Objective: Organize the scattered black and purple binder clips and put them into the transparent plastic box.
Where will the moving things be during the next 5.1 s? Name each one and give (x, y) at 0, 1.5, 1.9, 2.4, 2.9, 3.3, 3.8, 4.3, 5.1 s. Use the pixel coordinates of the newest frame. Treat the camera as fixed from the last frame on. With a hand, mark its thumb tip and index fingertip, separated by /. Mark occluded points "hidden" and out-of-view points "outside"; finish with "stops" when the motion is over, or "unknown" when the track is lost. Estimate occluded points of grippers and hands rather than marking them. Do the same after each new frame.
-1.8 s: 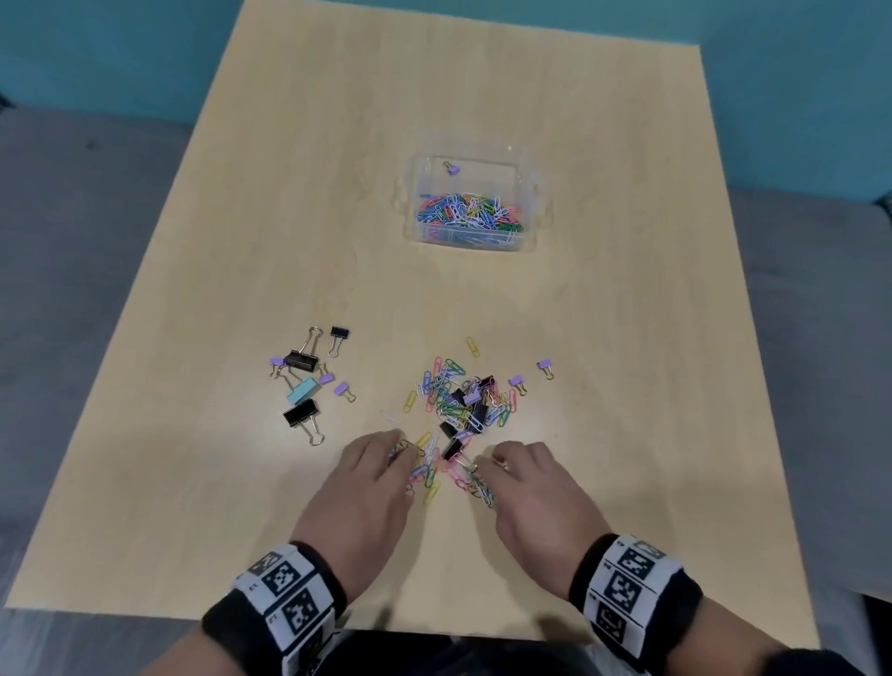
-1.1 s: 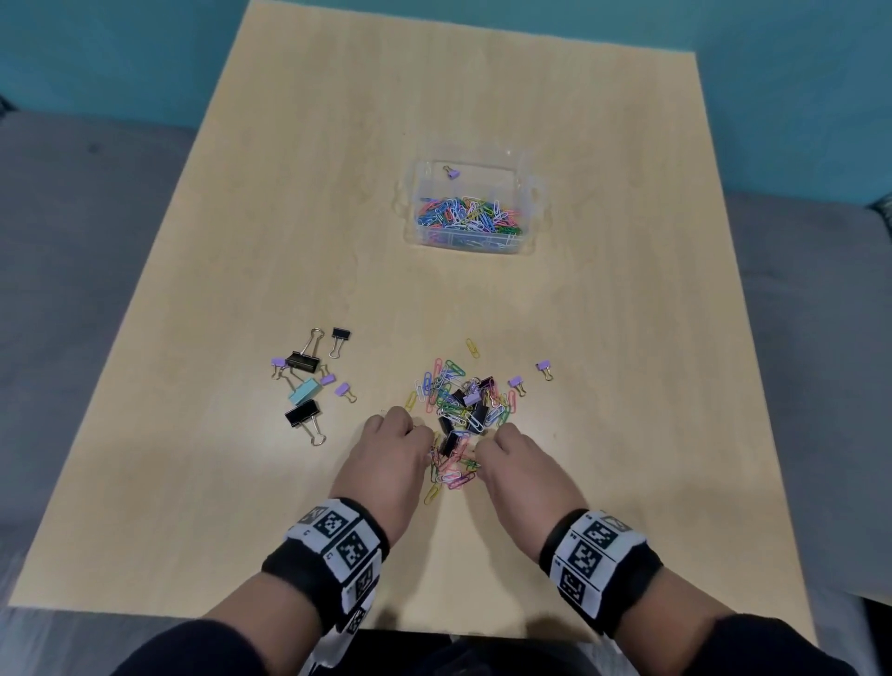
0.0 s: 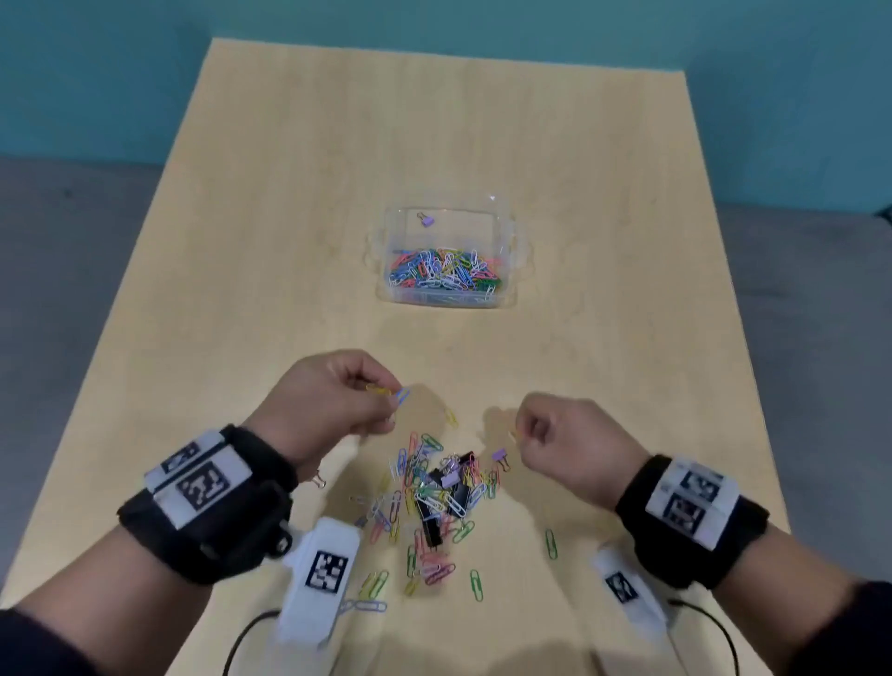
large black binder clip: (457, 499) (461, 503) (464, 491) (476, 500) (490, 510) (575, 510) hidden hidden hidden
tangled purple and black binder clips: (449, 478) (453, 474) (455, 465) (457, 453) (366, 433) (359, 429) (351, 425) stops
small black binder clip: (466, 459) (466, 459) (466, 459) (466, 459) (466, 459) (466, 459) (483, 440) (488, 432) (488, 432)
small purple binder clip: hidden hidden hidden (470, 461) (470, 461) (470, 461) (470, 461) (470, 457) (473, 434)
bunch of colorful paper clips: (432, 502) (438, 552) (442, 562) (430, 558) (430, 558) (430, 558) (459, 520) (465, 511) (454, 505)
left hand: (395, 408)/(392, 396) (441, 476)/(439, 475) (450, 469)/(444, 472) (452, 454)/(446, 460) (358, 431)/(366, 421) (358, 438)/(371, 421) (421, 533)/(457, 483) (430, 525)/(463, 476) (406, 443)/(434, 392)
right hand: (527, 446)/(529, 445) (468, 524)/(462, 497) (471, 506)/(466, 480) (466, 505)/(491, 501) (490, 498)/(488, 502) (571, 524)/(575, 493) (517, 469)/(481, 446) (540, 491)/(488, 461) (540, 561)/(502, 505)

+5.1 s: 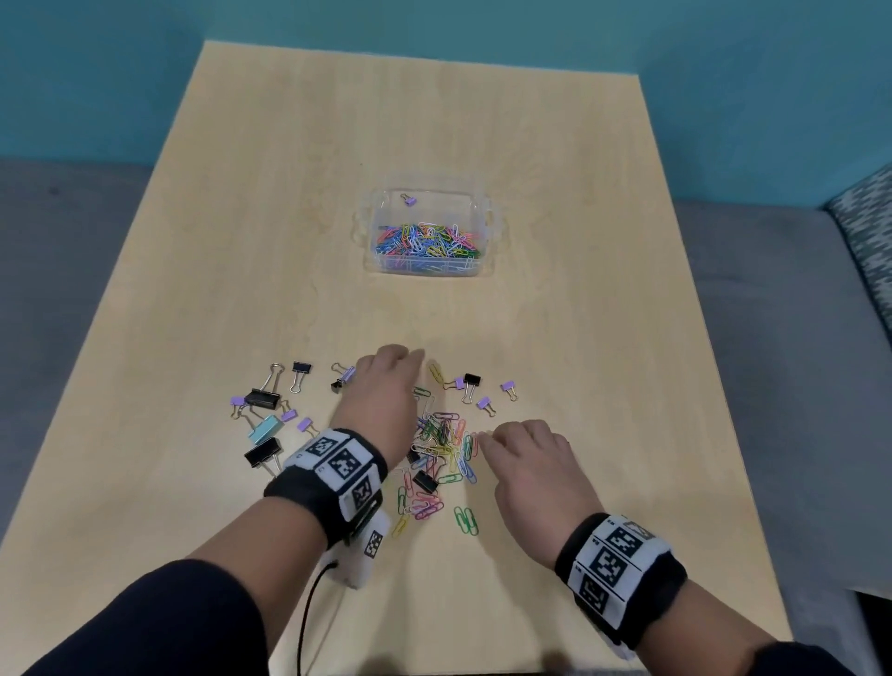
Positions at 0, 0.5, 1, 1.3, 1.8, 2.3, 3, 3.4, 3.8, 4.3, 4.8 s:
medium black binder clip: (425, 481) (425, 481) (425, 481) (425, 481) (433, 475) (441, 469) (479, 453) (500, 444) (504, 446) stops
medium black binder clip: (414, 456) (414, 456) (414, 456) (414, 456) (402, 454) (406, 453) hidden hidden hidden (301, 458) (301, 458)
bunch of colorful paper clips: (440, 449) (424, 447) (415, 448) (422, 447) (418, 437) (422, 456) (416, 428) (402, 454) (402, 454) (425, 480) (427, 476)
left hand: (395, 393)/(420, 347) (393, 399)/(436, 386) (362, 430)/(403, 397) (406, 469)/(389, 454) (394, 469)/(391, 457) (394, 453)/(397, 443) (402, 460)/(418, 454) (332, 461)/(334, 457) (314, 453)/(329, 442) (374, 491)/(403, 458) (382, 510)/(402, 479)
right hand: (521, 493)/(485, 447) (477, 490)/(450, 442) (452, 439)/(428, 428) (467, 487)/(464, 490) (458, 515)/(437, 494) (481, 485)/(467, 478) (455, 497)/(437, 462) (510, 461)/(501, 440) (460, 465)/(447, 452) (477, 504)/(458, 457) (541, 536)/(533, 500)

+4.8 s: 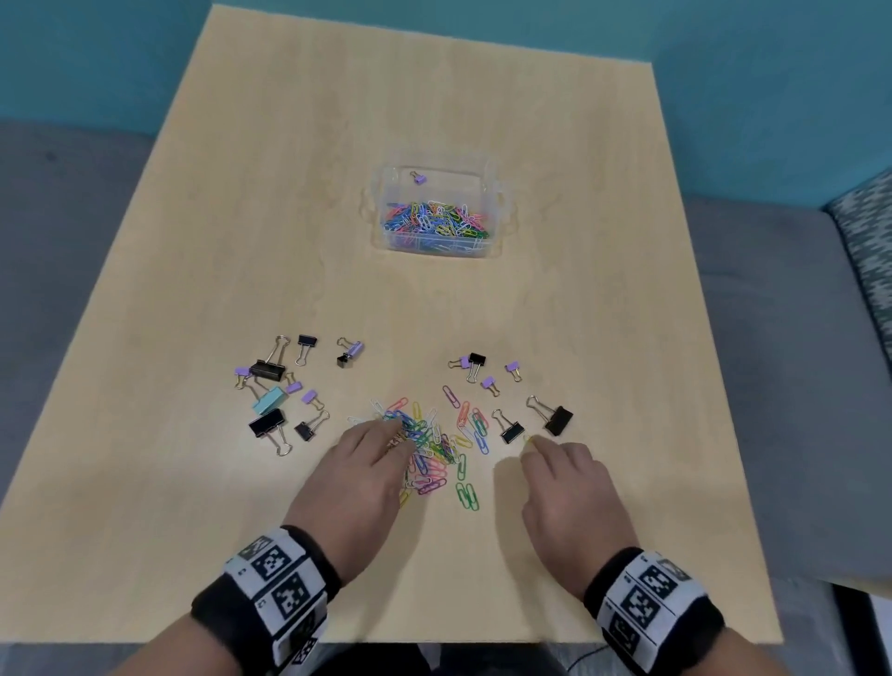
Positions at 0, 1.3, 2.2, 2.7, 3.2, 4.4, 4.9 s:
bunch of colorful paper clips: (432, 449) (417, 432) (420, 428) (420, 428) (417, 426) (424, 429) (422, 438)
left hand: (386, 482)/(406, 452) (390, 431)/(407, 422) (400, 333)/(391, 334) (408, 202)/(408, 195) (372, 428)/(405, 408) (394, 431)/(399, 424) (410, 372)/(401, 374)
right hand: (541, 512)/(534, 478) (454, 446)/(433, 427) (460, 343)/(462, 335) (464, 207)/(464, 205) (452, 437)/(437, 418) (453, 420)/(454, 417) (458, 375)/(464, 370)

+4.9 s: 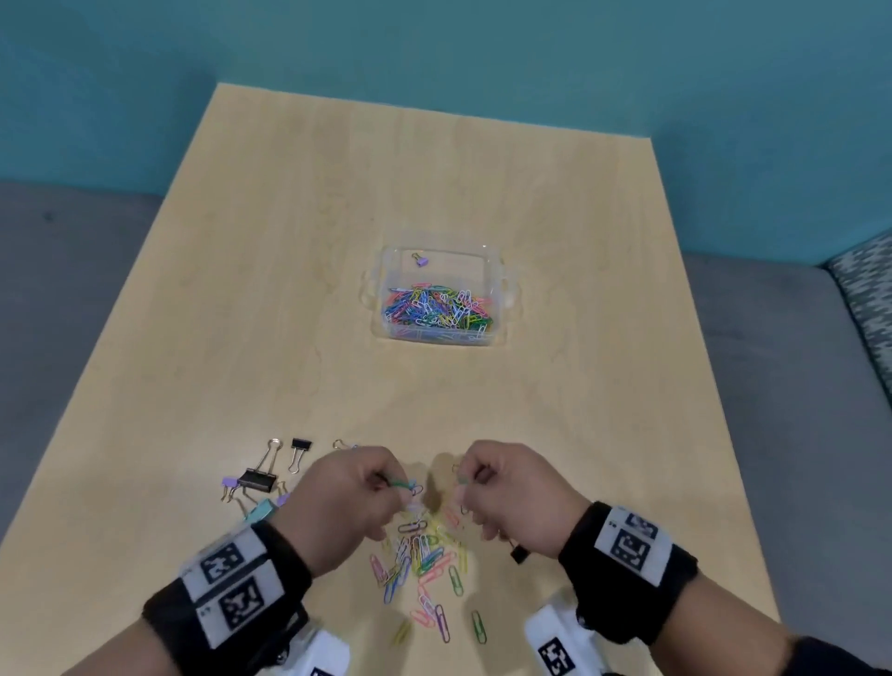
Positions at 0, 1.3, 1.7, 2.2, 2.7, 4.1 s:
bunch of colorful paper clips: (424, 560) (424, 560) (420, 562) (425, 583) (419, 562) (425, 564)
left hand: (411, 499)/(401, 503) (402, 647)/(381, 554) (402, 600)/(404, 534) (404, 613)/(394, 551) (401, 562)/(406, 552) (376, 327)/(388, 322)
right hand: (463, 495)/(469, 493) (453, 632)/(461, 561) (462, 603)/(441, 547) (487, 600)/(461, 548) (459, 574)/(436, 561) (486, 342)/(476, 335)

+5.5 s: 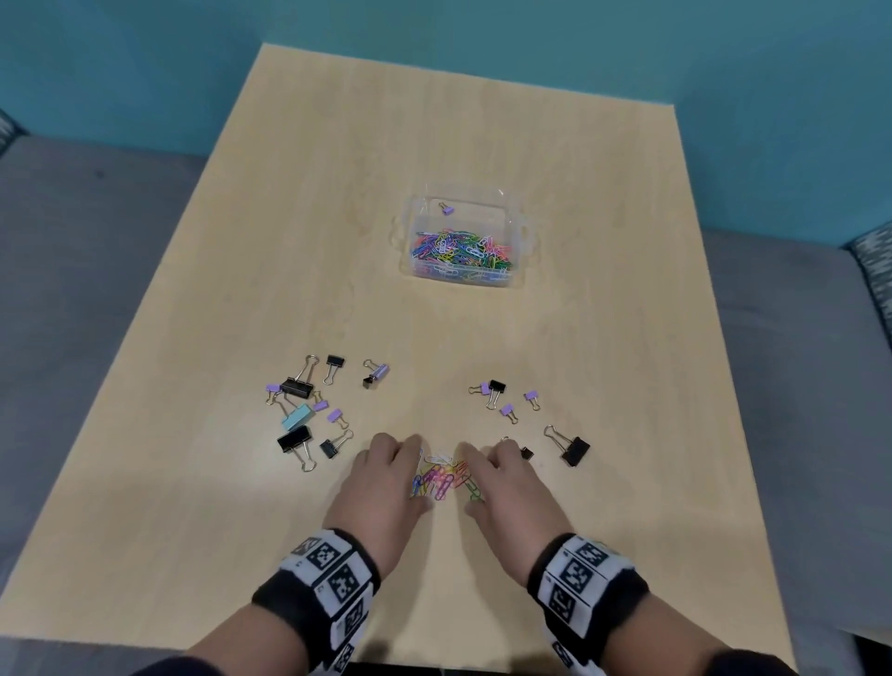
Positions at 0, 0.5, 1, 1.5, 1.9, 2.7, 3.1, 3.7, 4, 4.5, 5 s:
bunch of colorful paper clips: (443, 479) (442, 449) (443, 425) (435, 388) (446, 435) (429, 467) (445, 480) (443, 467) (444, 465) (441, 443) (439, 418)
left hand: (431, 501)/(421, 446) (425, 443)/(427, 443) (413, 436)/(424, 432) (410, 395)/(421, 396) (432, 251)/(435, 247) (387, 473)/(412, 449) (417, 525)/(407, 462) (417, 472)/(425, 455) (422, 478)/(423, 449) (418, 442)/(430, 437) (421, 406)/(417, 413)
right hand: (474, 506)/(460, 452) (462, 452)/(454, 446) (480, 460)/(460, 436) (465, 424)/(445, 404) (497, 259)/(491, 256) (463, 456)/(461, 435) (492, 534)/(482, 475) (443, 484)/(446, 436) (452, 491)/(464, 444) (465, 451)/(450, 440) (466, 427)/(451, 415)

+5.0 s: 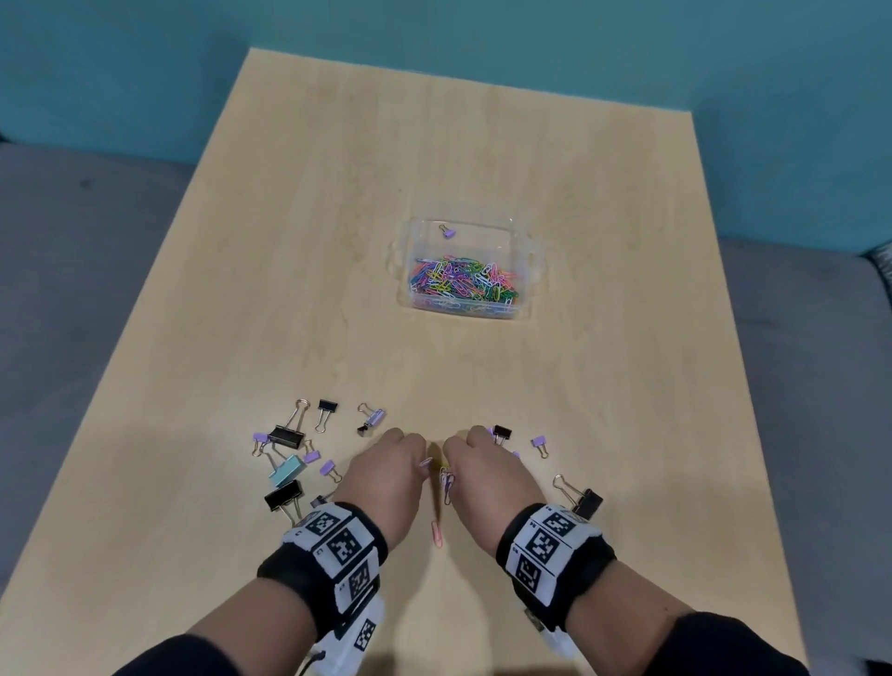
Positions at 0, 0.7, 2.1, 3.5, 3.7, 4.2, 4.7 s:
bunch of colorful paper clips: (439, 474) (445, 480) (437, 518) (452, 509) (452, 509) (452, 509) (448, 498)
left hand: (420, 457)/(416, 468) (446, 285)/(437, 291) (414, 518)/(424, 485) (442, 286)/(434, 283) (456, 250)/(450, 239) (426, 511)/(421, 473) (420, 490)/(421, 486)
right hand: (468, 480)/(453, 467) (508, 310)/(507, 306) (438, 537)/(446, 503) (501, 296)/(502, 291) (491, 252)/(494, 248) (463, 542)/(473, 502) (474, 503)/(469, 508)

